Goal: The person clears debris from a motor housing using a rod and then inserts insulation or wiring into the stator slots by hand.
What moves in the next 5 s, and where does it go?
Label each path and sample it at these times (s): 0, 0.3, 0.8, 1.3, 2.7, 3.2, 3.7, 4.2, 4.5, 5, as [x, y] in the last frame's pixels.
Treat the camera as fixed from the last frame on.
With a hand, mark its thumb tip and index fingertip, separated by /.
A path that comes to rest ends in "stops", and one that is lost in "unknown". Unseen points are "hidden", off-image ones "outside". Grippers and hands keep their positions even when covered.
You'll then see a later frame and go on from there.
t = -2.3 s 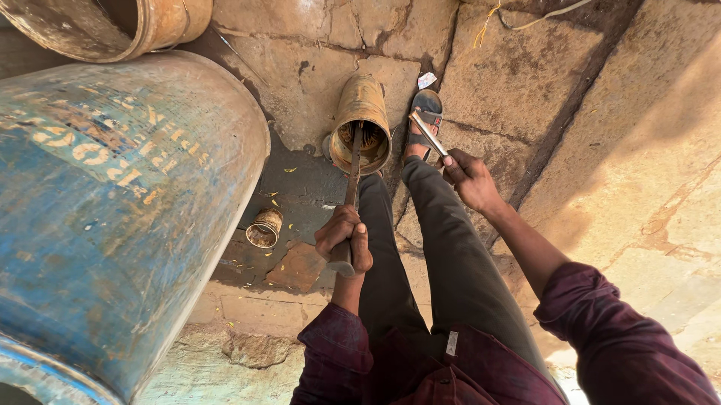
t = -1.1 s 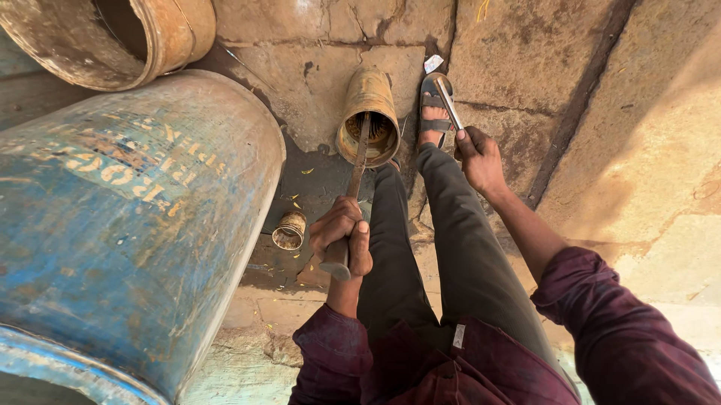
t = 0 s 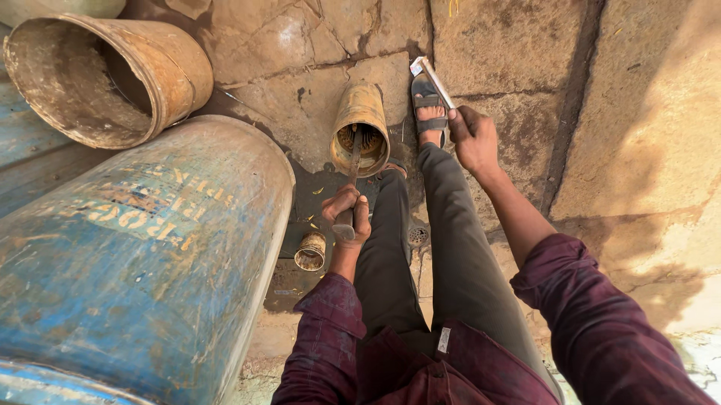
long rusty iron rod: [351, 180] [351, 173] [343, 180] [355, 168] [375, 170] [390, 140] [401, 142] [383, 156] [384, 145] [385, 157]
short shiny metal bar: [439, 90] [370, 159] [451, 119] [448, 100] [468, 141] [460, 135] [409, 157] [464, 129] [438, 158] [414, 155]
left hand: [361, 191]/[352, 207] [364, 188]/[353, 205] [351, 206]/[341, 226] [358, 195]/[348, 211] [373, 195]/[358, 213] [389, 168]/[377, 178] [406, 170]/[388, 182] [382, 191]/[365, 200] [387, 168]/[374, 175] [388, 201]/[372, 212]
right hand: [454, 108]/[454, 125] [404, 144]/[408, 148] [459, 143]/[458, 156] [457, 119]/[460, 133] [473, 156]/[474, 168] [473, 154]/[473, 161] [412, 176]/[414, 184] [459, 150]/[452, 167] [443, 180]/[440, 185] [386, 176]/[402, 181]

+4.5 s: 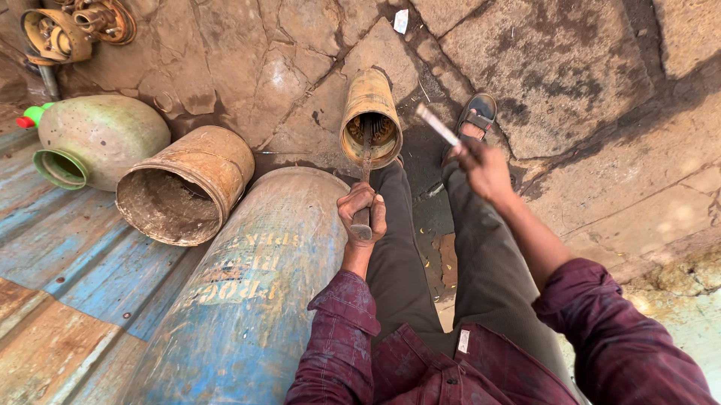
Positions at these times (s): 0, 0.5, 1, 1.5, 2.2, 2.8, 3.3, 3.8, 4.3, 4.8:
rusty cylindrical motor housing: [371, 117] [371, 117] [360, 134] [360, 121] stops
long rusty iron rod: [365, 175] [362, 202] [343, 234] [346, 233] [362, 223] [343, 245] [328, 240] [339, 210] [357, 202] [365, 212]
short shiny metal bar: [443, 129] [417, 140] [364, 120] [403, 114] [405, 145] [429, 120] [416, 106] [402, 84] [411, 143] [441, 115]
left hand: [378, 195]/[370, 209] [382, 243]/[374, 259] [367, 272]/[370, 286] [361, 269]/[367, 285] [376, 247]/[378, 259] [359, 273]/[357, 291] [341, 281]/[345, 299] [349, 239]/[354, 254] [376, 232]/[370, 250] [384, 248]/[378, 264]
right hand: [458, 152]/[460, 155] [399, 176]/[418, 171] [387, 146]/[382, 136] [417, 132]/[427, 137] [422, 160]/[437, 159] [443, 135]/[453, 144] [431, 125]/[445, 128] [424, 102]/[438, 109] [426, 160]/[431, 159] [451, 133]/[460, 147]

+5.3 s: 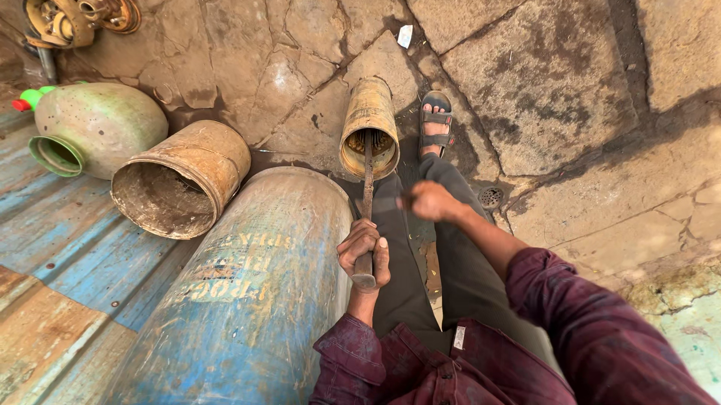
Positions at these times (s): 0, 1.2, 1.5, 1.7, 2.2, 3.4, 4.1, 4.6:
rusty cylindrical motor housing: [370, 127] [370, 127] [370, 127] [370, 127] [370, 127] [385, 126] [373, 129] [373, 129]
long rusty iron rod: [367, 206] [368, 194] [368, 190] [369, 189] [383, 182] [388, 169] [372, 182] [371, 210]
short shiny metal bar: [383, 204] [445, 155] [432, 154] [434, 138] [425, 161] [406, 98] [394, 161] [433, 117]
left hand: [381, 238]/[375, 252] [382, 225]/[370, 243] [377, 223]/[370, 237] [379, 223]/[371, 236] [395, 209]/[382, 223] [401, 181]/[390, 197] [380, 182]/[375, 199] [382, 238]/[382, 250]
right hand: [404, 207]/[412, 208] [453, 169]/[460, 181] [446, 171]/[451, 183] [450, 156]/[457, 165] [433, 181]/[439, 188] [401, 133]/[415, 128] [405, 169]/[417, 168] [452, 135]/[460, 138]

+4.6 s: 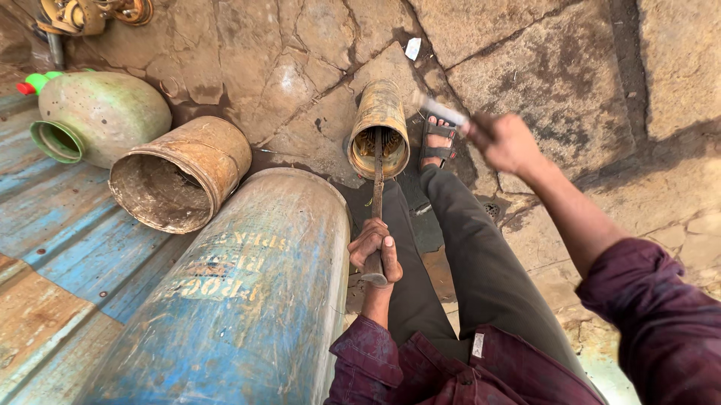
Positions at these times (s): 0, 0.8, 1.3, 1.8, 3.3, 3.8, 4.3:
long rusty iron rod: [377, 202] [372, 190] [362, 204] [368, 197] [367, 191] [386, 190] [384, 193]
short shiny metal bar: [447, 114] [436, 125] [439, 132] [444, 128] [468, 153] [539, 125] [459, 153]
left hand: [388, 233]/[386, 246] [383, 209]/[380, 222] [371, 214]/[367, 231] [378, 235]/[373, 248] [373, 223]/[361, 240] [390, 228]/[378, 238] [388, 209]/[376, 219]
right hand: [466, 133]/[473, 138] [457, 136]/[471, 149] [447, 153]/[455, 153] [467, 140]/[476, 151] [471, 174]/[474, 190] [517, 137]/[492, 147] [467, 176]/[470, 184]

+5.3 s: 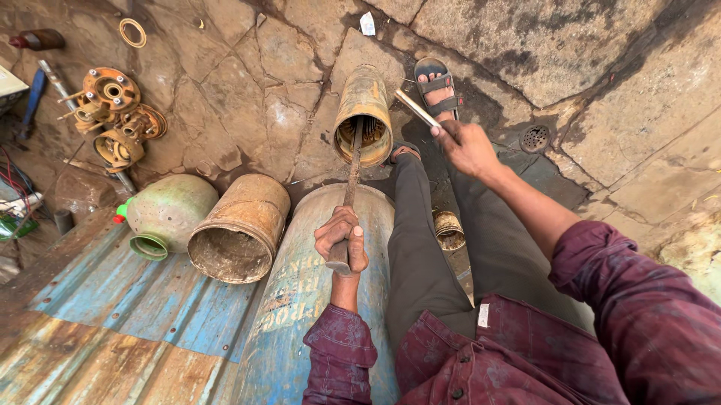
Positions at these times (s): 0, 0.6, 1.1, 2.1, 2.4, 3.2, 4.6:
long rusty iron rod: [350, 191] [356, 199] [348, 209] [337, 178] [344, 200] [347, 189] [335, 197]
short shiny metal bar: [420, 113] [418, 129] [405, 151] [416, 106] [447, 129] [404, 47] [433, 129]
left hand: [359, 226]/[352, 240] [365, 217]/[358, 230] [359, 232]/[351, 243] [341, 182]/[347, 191] [355, 243]/[357, 259] [362, 208]/[360, 226] [346, 216]/[350, 229]
right hand: [438, 126]/[445, 130] [433, 148]/[444, 152] [403, 173]/[403, 161] [414, 123]/[419, 133] [459, 147]/[471, 159] [421, 66]/[442, 77] [449, 137]/[463, 139]

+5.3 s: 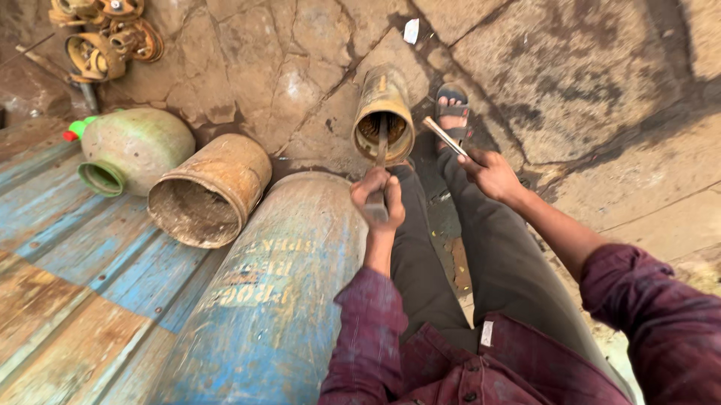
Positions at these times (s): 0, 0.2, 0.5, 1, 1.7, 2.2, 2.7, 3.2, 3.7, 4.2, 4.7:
rusty cylindrical motor housing: [384, 116] [384, 116] [384, 116] [384, 116] [384, 116] [366, 104] [379, 110] [392, 135] [417, 131] [421, 131] [438, 133]
long rusty iron rod: [380, 169] [374, 211] [377, 186] [315, 289] [350, 311] [445, 82] [345, 49] [333, 57] [386, 35] [368, 34] [368, 34]
short shiny metal bar: [448, 139] [488, 148] [477, 170] [492, 169] [428, 223] [499, 101] [374, 46] [350, 46] [355, 87] [359, 127] [364, 167]
left hand: [389, 177]/[380, 199] [388, 250]/[377, 268] [387, 206]/[377, 222] outside [255, 381]/[267, 384] [363, 158]/[332, 150] [368, 164]/[342, 160] [370, 177]/[351, 180] [394, 175]/[373, 165] [401, 176]/[373, 180] [426, 266]/[422, 268]
right hand: [458, 163]/[469, 174] [497, 164]/[504, 182] [485, 187]/[488, 204] [499, 188]/[504, 207] [445, 233]/[441, 222] [521, 113]/[527, 129] [388, 54]/[402, 63] [355, 51]/[363, 53] outside [311, 100]/[307, 92] [395, 172]/[395, 169]

